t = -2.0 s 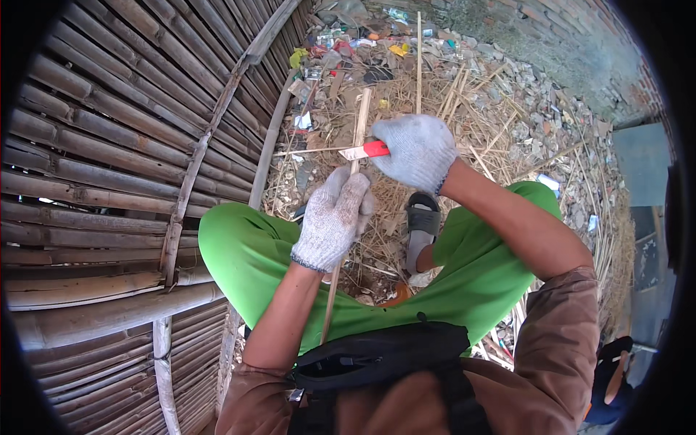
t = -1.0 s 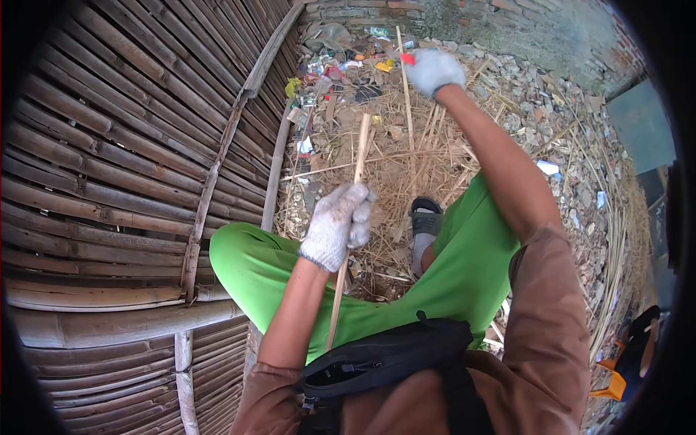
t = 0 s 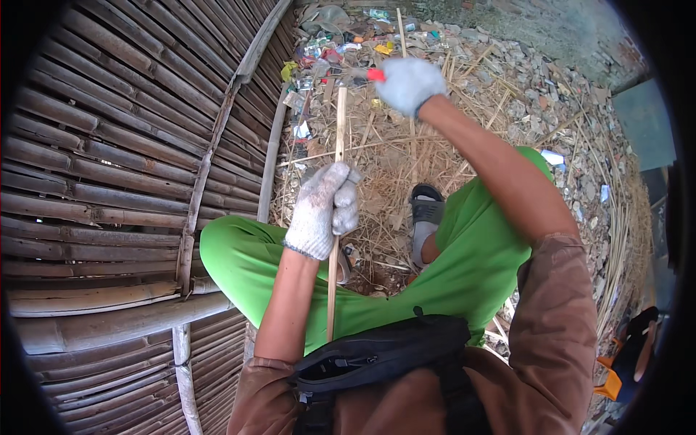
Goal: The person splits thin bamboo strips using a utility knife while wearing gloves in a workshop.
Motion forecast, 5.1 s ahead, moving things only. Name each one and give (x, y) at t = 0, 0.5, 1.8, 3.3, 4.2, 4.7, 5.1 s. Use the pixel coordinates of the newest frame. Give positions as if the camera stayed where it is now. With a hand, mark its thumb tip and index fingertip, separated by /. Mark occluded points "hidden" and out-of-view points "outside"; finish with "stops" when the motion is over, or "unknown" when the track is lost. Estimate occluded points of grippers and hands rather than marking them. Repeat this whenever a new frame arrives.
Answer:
red utility knife: (375, 75) (354, 141) (356, 146) (415, 32) (412, 50) (354, 147) (354, 117)
thin bamboo strip: (336, 209) (333, 214) (332, 216) (347, 223) (348, 220) (331, 219) (332, 216)
left hand: (340, 169)/(354, 180) (333, 177)/(351, 184) (331, 179)/(345, 184) (350, 193)/(365, 206) (357, 195)/(364, 204) (335, 186)/(342, 192) (336, 179)/(344, 188)
right hand: (375, 78)/(391, 82) (358, 146)/(367, 138) (359, 151)/(367, 143) (400, 37)/(416, 41) (403, 53)/(416, 59) (358, 153)/(368, 145) (361, 112)/(368, 108)

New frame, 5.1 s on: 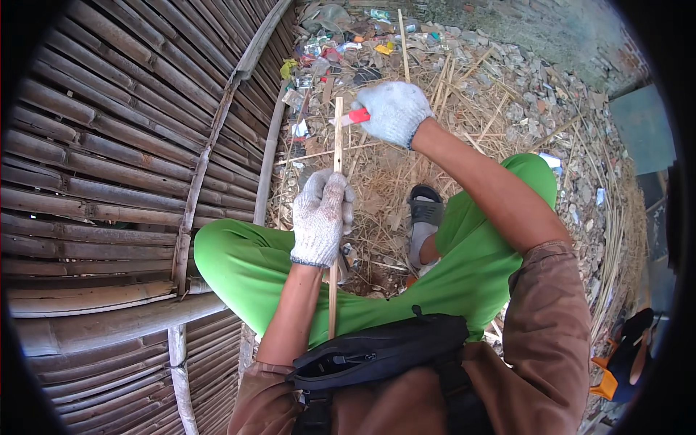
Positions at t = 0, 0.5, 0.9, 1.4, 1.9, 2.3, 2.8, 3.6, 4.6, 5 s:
red utility knife: (358, 115) (368, 129) (355, 145) (404, 83) (361, 134) (381, 104) (393, 46) (320, 138) (363, 150) (594, 255)
thin bamboo strip: (335, 215) (340, 221) (338, 219) (346, 223) (341, 223) (344, 221) (340, 222) hidden (304, 205) (300, 202)
left hand: (340, 177)/(348, 187) (347, 192)/(347, 188) (345, 187)/(348, 190) (353, 202)/(354, 199) (350, 201)/(347, 201) (348, 196)/(350, 188) (365, 150)/(356, 149) (334, 129)/(340, 122) (320, 115)/(321, 118) (304, 134)/(310, 129)
right hand: (365, 111)/(372, 107) (373, 132)/(383, 127) (359, 147)/(368, 143) (402, 89)/(409, 87) (366, 139)/(376, 135) (366, 108)/(386, 110) (378, 43)/(396, 50) (313, 158)/(311, 187) (334, 156)/(347, 185) (589, 277)/(531, 306)

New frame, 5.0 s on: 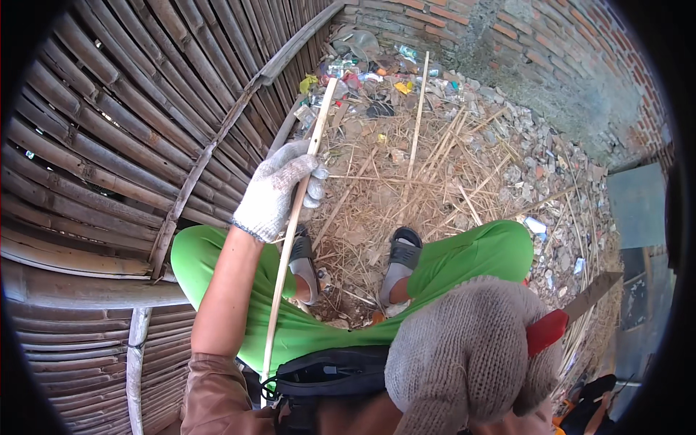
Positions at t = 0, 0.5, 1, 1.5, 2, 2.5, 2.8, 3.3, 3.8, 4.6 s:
red utility knife: (546, 331) (373, 179) (348, 198) (396, 149) (353, 199) (383, 169) (354, 200) (371, 184) (395, 146) (353, 192)
thin bamboo strip: (293, 223) (308, 238) (316, 250) (324, 254) (321, 254) (323, 254) (322, 253) (322, 253) (327, 255) (321, 253)
left hand: (312, 161)/(319, 156) (319, 205)/(323, 194) (329, 219)/(327, 209) (337, 227)/(343, 227) (334, 224)/(334, 219) (336, 227)/(343, 226) (334, 227)/(341, 226) (335, 225)/(342, 227) (339, 232)/(346, 229) (326, 223)/(335, 232)
right hand: (537, 347)/(484, 361) (347, 187)/(368, 185) (347, 200)/(359, 198) (389, 152)/(400, 157) (352, 202)/(364, 200) (382, 170)/(393, 175) (353, 204)/(364, 203) (368, 187)/(379, 189) (393, 152)/(400, 155) (355, 195)/(364, 195)

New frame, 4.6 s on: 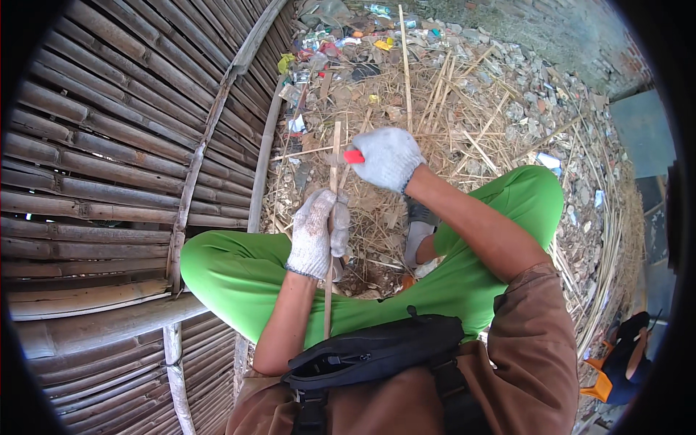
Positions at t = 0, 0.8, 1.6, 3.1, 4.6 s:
red utility knife: (353, 157) (358, 150) (356, 146) (380, 130) (414, 79)
left hand: (330, 194)/(342, 201) (336, 198)/(346, 205) (331, 195)/(342, 200) (342, 202)/(348, 217) (349, 153)/(343, 157)
right hand: (355, 160)/(366, 158) (361, 150)/(373, 148) (358, 150)/(369, 148) (381, 132)/(394, 133) (393, 78)/(399, 91)

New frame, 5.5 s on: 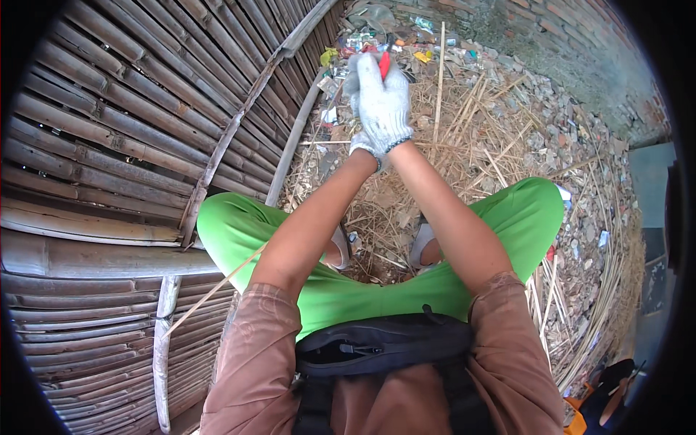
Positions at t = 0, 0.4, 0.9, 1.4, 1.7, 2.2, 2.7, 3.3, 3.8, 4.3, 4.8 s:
red utility knife: (384, 65) (350, 133) (372, 141) (405, 128) (421, 109) (392, 166) (391, 152) (432, 111) (382, 172) (387, 160) (436, 101)
thin bamboo strip: (252, 258) (258, 254) (222, 318) (349, 225) (365, 207) (357, 213) (354, 212) (365, 206) (351, 207) (353, 201) (366, 199)
left hand: (382, 144)/(378, 141) (374, 150)/(370, 147) (374, 169)/(371, 168) (378, 171)/(381, 173) (374, 185)/(384, 189) (370, 192)/(373, 194) (364, 197)/(361, 199) (370, 208)/(366, 205) (356, 193)/(366, 199) (357, 192)/(364, 204) (362, 204)/(368, 216)
right hand: (365, 58)/(352, 66) (350, 137)/(360, 133) (368, 145)/(382, 144) (386, 125)/(392, 137) (403, 104)/(405, 120) (384, 176)/(399, 173) (387, 157)/(401, 157) (425, 111)/(439, 119) (377, 179)/(392, 177) (381, 169)/(398, 168) (428, 100)/(440, 111)

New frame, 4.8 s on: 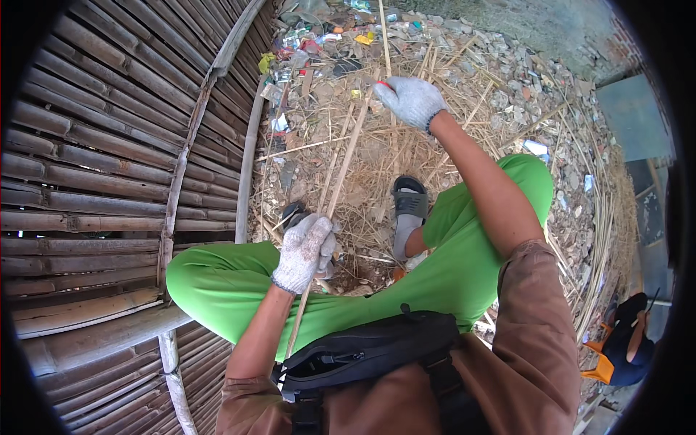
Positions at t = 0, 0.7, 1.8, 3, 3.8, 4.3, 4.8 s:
red utility knife: (384, 86) (427, 63) (354, 140) (351, 141) (349, 151) (352, 153) (355, 151)
thin bamboo strip: (329, 214) (356, 206) (323, 192) (331, 180) (332, 161) (336, 162) (338, 157)
left hand: (326, 221)/(335, 231) (343, 228)/(354, 229) (320, 215)/(328, 212) (325, 215)/(335, 217) (320, 217)/(330, 219) stops
right hand: (375, 88)/(391, 95) (407, 61)/(407, 77) (343, 152)/(363, 146) (334, 149)/(346, 163) (341, 162)/(362, 159) (345, 165)/(362, 158) (348, 163)/(360, 158)

